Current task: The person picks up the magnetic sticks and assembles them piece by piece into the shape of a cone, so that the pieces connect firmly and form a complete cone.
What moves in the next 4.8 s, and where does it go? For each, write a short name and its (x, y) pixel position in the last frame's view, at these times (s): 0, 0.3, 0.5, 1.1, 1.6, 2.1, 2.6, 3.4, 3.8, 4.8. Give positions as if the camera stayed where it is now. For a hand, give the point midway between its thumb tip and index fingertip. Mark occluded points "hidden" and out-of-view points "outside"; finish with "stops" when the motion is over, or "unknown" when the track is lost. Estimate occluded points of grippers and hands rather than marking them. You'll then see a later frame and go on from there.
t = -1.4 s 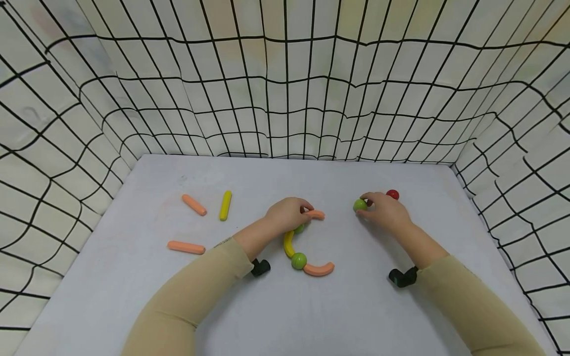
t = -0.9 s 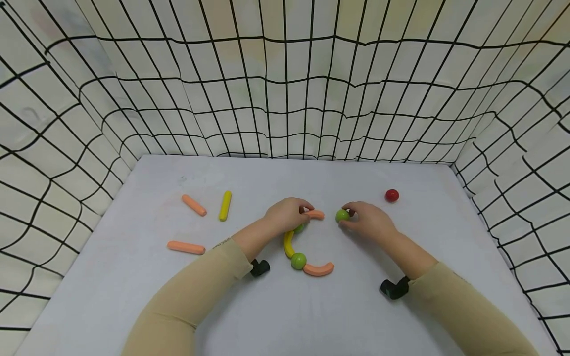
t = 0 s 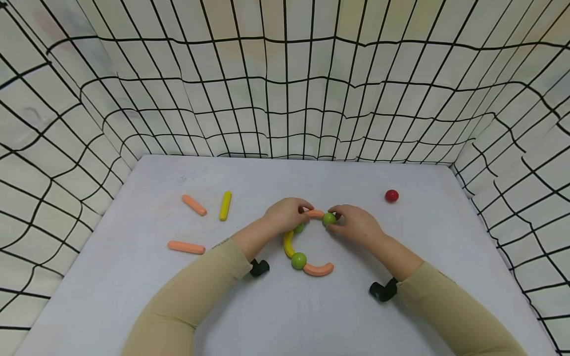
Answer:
green magnetic ball: (329, 219) (328, 219) (328, 219) (328, 219) (328, 219) (328, 219) (325, 218) (318, 220) stops
ring of curved magnetic sticks and balls: (288, 244) (288, 244) (288, 245) (288, 244) (288, 244) (288, 244) (287, 247) (292, 254) (293, 254) (301, 255)
left hand: (300, 213) (300, 213) (300, 213) (300, 213) (300, 213) (300, 214) (297, 214) (290, 219) stops
right hand: (317, 220) (318, 219) (319, 221) (316, 242) (313, 260) (314, 270) (316, 262) (319, 247) (319, 252) (321, 243)

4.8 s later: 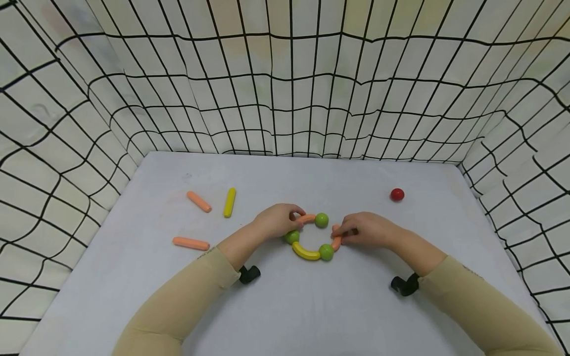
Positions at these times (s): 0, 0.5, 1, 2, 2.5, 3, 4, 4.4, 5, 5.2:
ring of curved magnetic sticks and balls: (305, 253) (308, 253) (308, 253) (307, 254) (307, 255) (305, 255) (311, 257) (315, 259) stops
right hand: (325, 241) (328, 235) (326, 231) (324, 227) (324, 227) (322, 227) (321, 224) stops

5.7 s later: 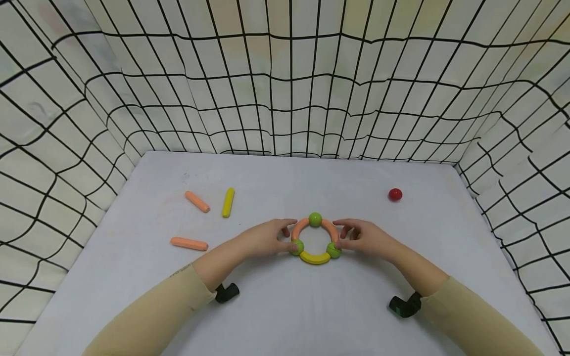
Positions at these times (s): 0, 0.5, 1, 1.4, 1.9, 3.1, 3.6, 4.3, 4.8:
straight orange magnetic stick: (189, 243) (189, 243) (189, 243) (189, 243) hidden (193, 244) (196, 245) (216, 235) (242, 225)
left hand: (288, 234) (287, 237) (286, 233) (272, 232) (232, 229) (192, 244) (192, 245) (214, 233) (240, 222)

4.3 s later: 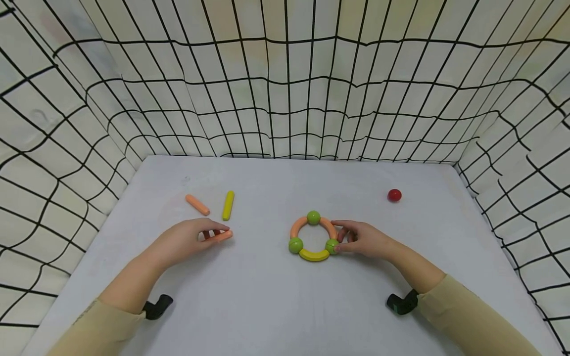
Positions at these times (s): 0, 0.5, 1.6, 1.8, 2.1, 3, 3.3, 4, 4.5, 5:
straight orange magnetic stick: (216, 237) (242, 228) (294, 204) (300, 204) (306, 202) (318, 202) stops
left hand: (215, 236) (239, 224) (289, 200) (294, 199) (300, 196) (310, 198) (309, 197) (310, 199) stops

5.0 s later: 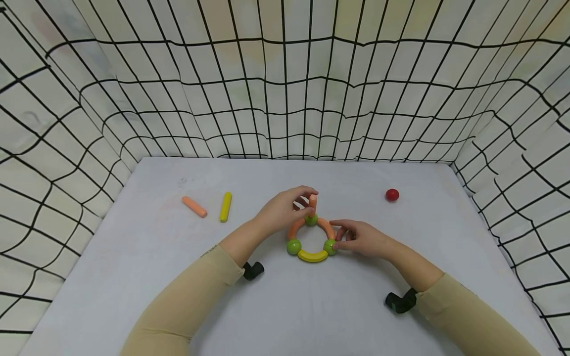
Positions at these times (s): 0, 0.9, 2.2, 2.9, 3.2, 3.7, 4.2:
ring of curved magnetic sticks and balls: (313, 257) (313, 257) (305, 255) (296, 251) (295, 250) stops
left hand: (304, 202) (278, 227) (280, 237) (276, 229) (276, 229) (276, 224) (263, 215)

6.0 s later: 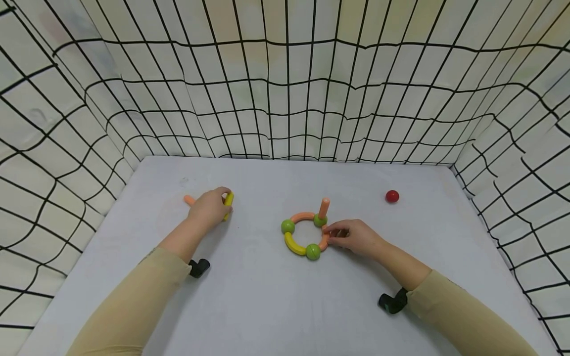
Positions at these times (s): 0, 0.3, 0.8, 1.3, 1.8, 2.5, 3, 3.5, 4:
straight yellow magnetic stick: (228, 205) (229, 204) (239, 206) (252, 204) (267, 206) (288, 208) stops
left hand: (220, 200) (221, 201) (230, 202) (243, 202) (258, 203) (278, 207) stops

